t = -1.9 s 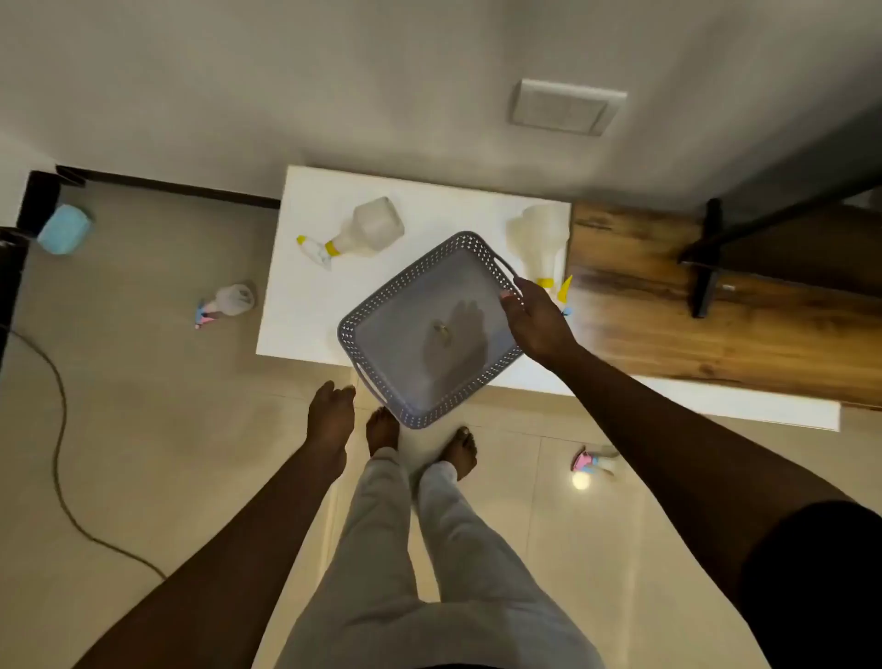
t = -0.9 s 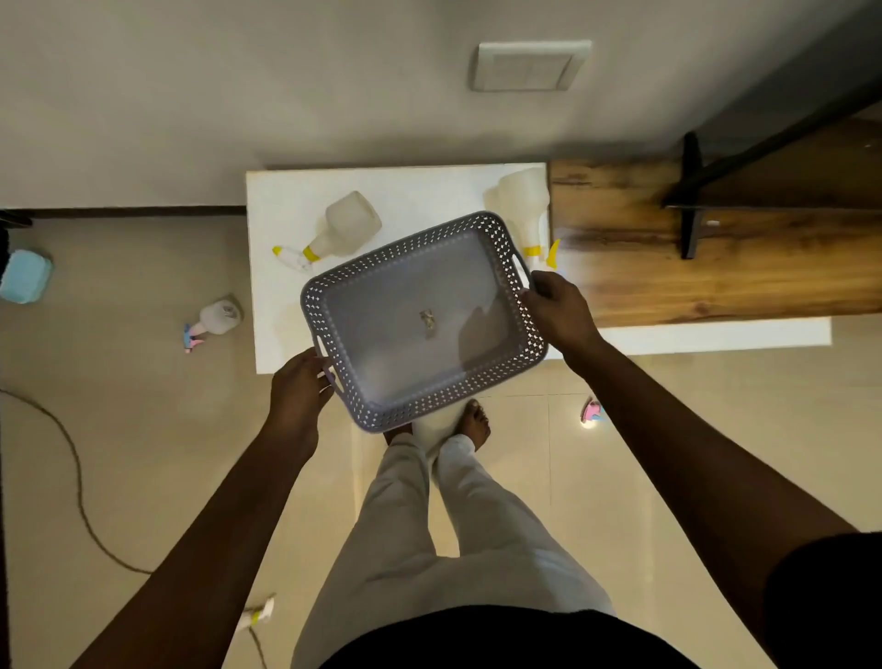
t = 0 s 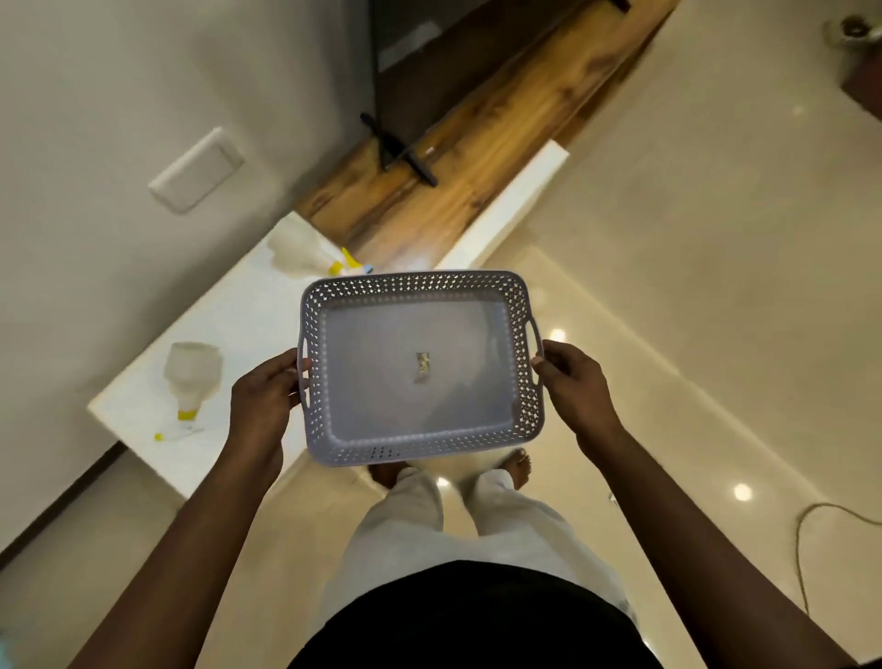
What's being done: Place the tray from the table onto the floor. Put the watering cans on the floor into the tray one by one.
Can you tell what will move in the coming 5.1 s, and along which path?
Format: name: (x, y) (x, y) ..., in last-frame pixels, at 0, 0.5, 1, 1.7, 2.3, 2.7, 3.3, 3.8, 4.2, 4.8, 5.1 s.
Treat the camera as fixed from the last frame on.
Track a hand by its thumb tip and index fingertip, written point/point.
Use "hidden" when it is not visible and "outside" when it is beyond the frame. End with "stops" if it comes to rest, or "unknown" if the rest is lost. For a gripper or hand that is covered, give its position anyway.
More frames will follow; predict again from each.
gray perforated plastic tray: (422, 367) (542, 388) (583, 407) (558, 413) (546, 413) stops
spray bottle with pink head and blue trigger: (524, 309) (524, 309) (524, 309) (524, 309) (524, 309) (524, 309) (524, 309) (529, 303) (538, 330) (542, 382) (538, 380)
left hand: (305, 372)/(317, 350) (478, 357)/(496, 343) (545, 366)/(567, 358) (532, 384)/(544, 387) (522, 382)/(526, 385) (519, 365)/(512, 356) (523, 302)/(517, 292) (526, 305)/(520, 293) (542, 330)/(536, 318) (546, 379)/(540, 382) (540, 378)/(538, 380)
right hand: (536, 360)/(529, 352) (662, 429)/(660, 416) (673, 451)/(675, 444) (601, 447)/(603, 447) (585, 445)/(589, 446) (587, 434)/(597, 428) (551, 323)/(563, 313) (537, 310)/(551, 305) (555, 334)/(562, 331) (553, 389)/(550, 387) (548, 386)/(545, 385)

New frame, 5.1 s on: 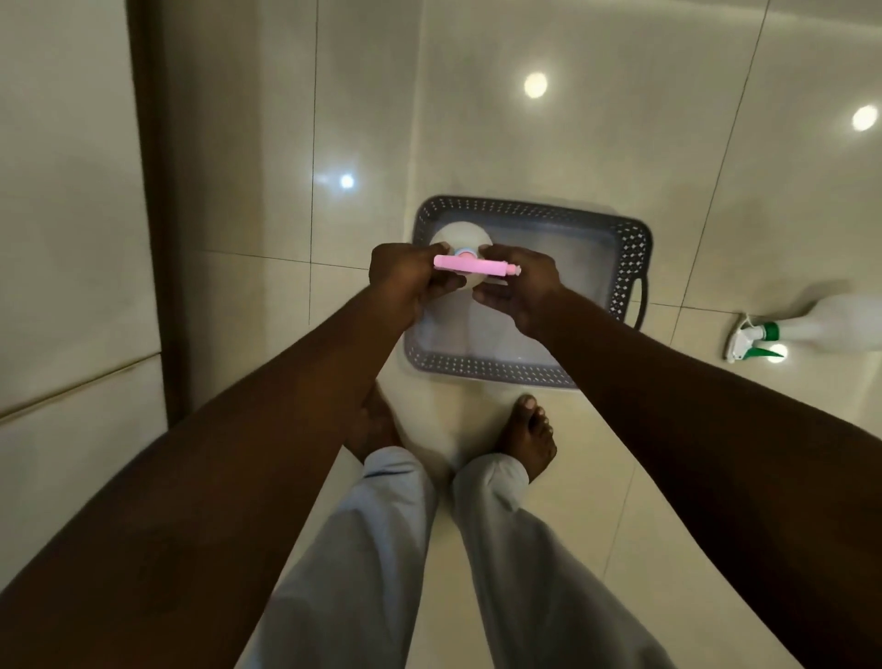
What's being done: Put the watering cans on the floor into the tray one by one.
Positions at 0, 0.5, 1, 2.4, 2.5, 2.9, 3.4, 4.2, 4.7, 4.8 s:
spray bottle with green collar and trigger: (827, 326) (827, 326) (827, 326) (857, 346) (872, 351) (802, 369) (533, 354) (452, 325) stops
left hand: (453, 256)/(450, 264) (429, 268)/(439, 266) (537, 379)/(545, 382) (879, 352)/(854, 350) outside/(875, 358) (832, 394)/(797, 369) (566, 382)/(497, 356) (453, 358)/(420, 328) (408, 422)/(379, 378) (398, 461)/(351, 415)
right hand: (484, 258)/(478, 258) (499, 258)/(485, 267) (767, 372)/(738, 364) (878, 333)/(867, 318) outside (844, 367)/(829, 332) (572, 370)/(553, 316) (477, 343)/(472, 300) (504, 420)/(503, 372) (512, 477)/(502, 414)

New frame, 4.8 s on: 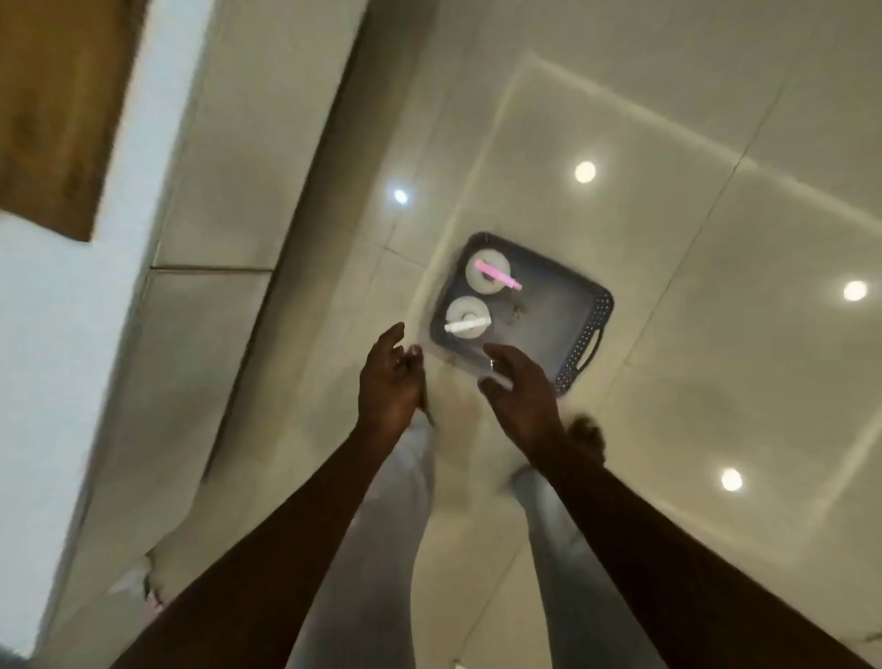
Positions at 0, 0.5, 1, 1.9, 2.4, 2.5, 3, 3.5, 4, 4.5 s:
spray bottle with yellow trigger and blue nozzle: hidden outside outside outside outside outside outside (96, 261) (536, 360) (551, 320)
left hand: (424, 359)/(403, 328) (183, 608)/(133, 532) outside outside outside outside outside outside (502, 404)/(485, 348) (542, 337)/(528, 320)
right hand: (484, 382)/(488, 352) (409, 554)/(372, 509) outside outside outside outside outside outside/(57, 246) (528, 382)/(572, 349) (544, 340)/(567, 314)

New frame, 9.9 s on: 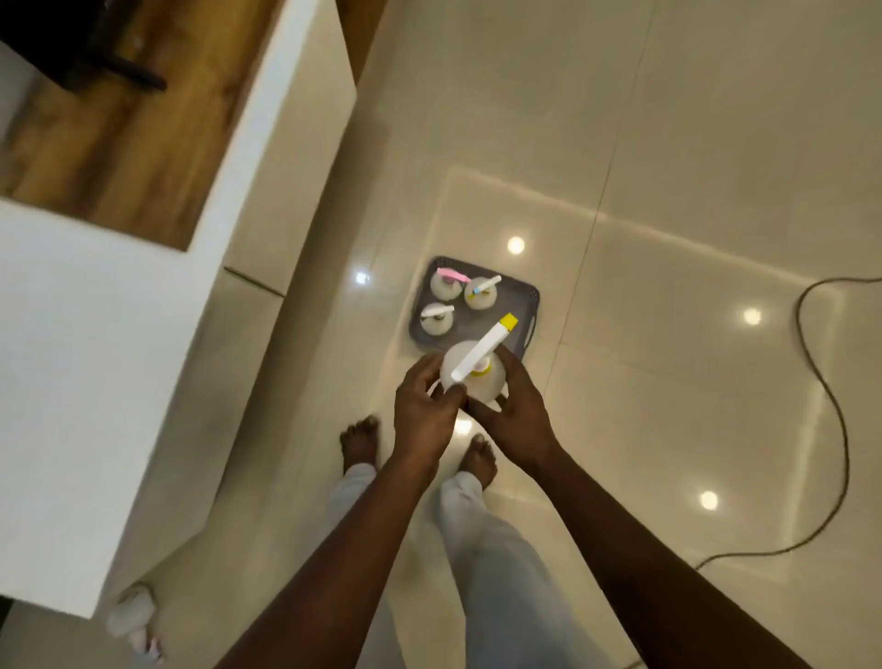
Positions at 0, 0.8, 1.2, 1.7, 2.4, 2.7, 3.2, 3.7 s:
spray bottle with yellow collar and yellow nozzle: (474, 370) (475, 336) stops
left hand: (462, 386)/(451, 353) (465, 339)/(460, 336) (467, 334)/(465, 332) (459, 350)/(462, 346) (559, 421)/(561, 412) (675, 598)/(681, 582) outside outside
right hand: (458, 397)/(489, 346) (467, 352)/(481, 324) (465, 344)/(478, 323) (474, 357)/(492, 338) (568, 477)/(590, 458) outside outside outside

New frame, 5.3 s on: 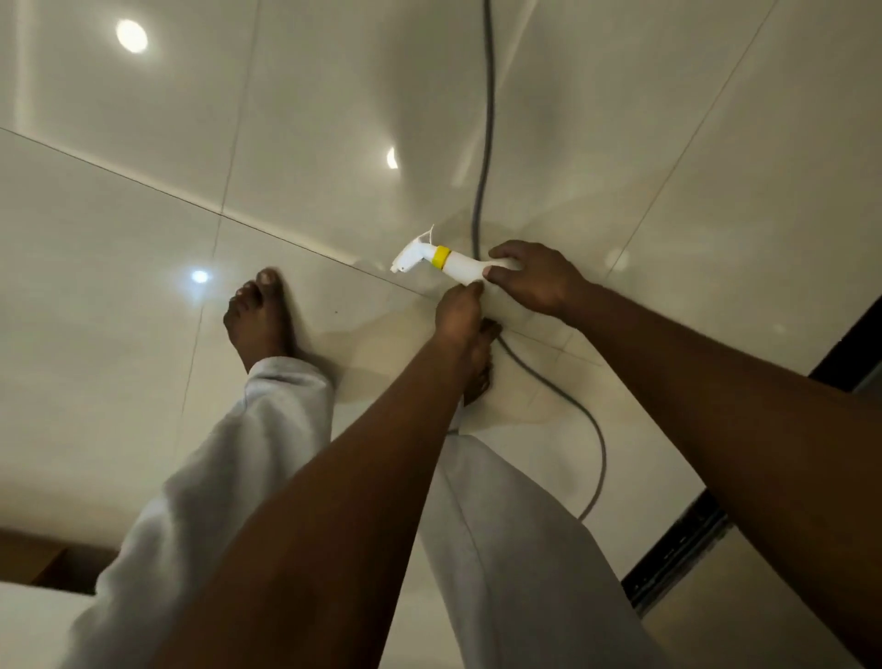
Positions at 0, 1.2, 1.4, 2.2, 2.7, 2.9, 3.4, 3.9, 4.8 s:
spray bottle with yellow collar and white nozzle: (482, 272) hidden hidden hidden outside outside outside outside hidden

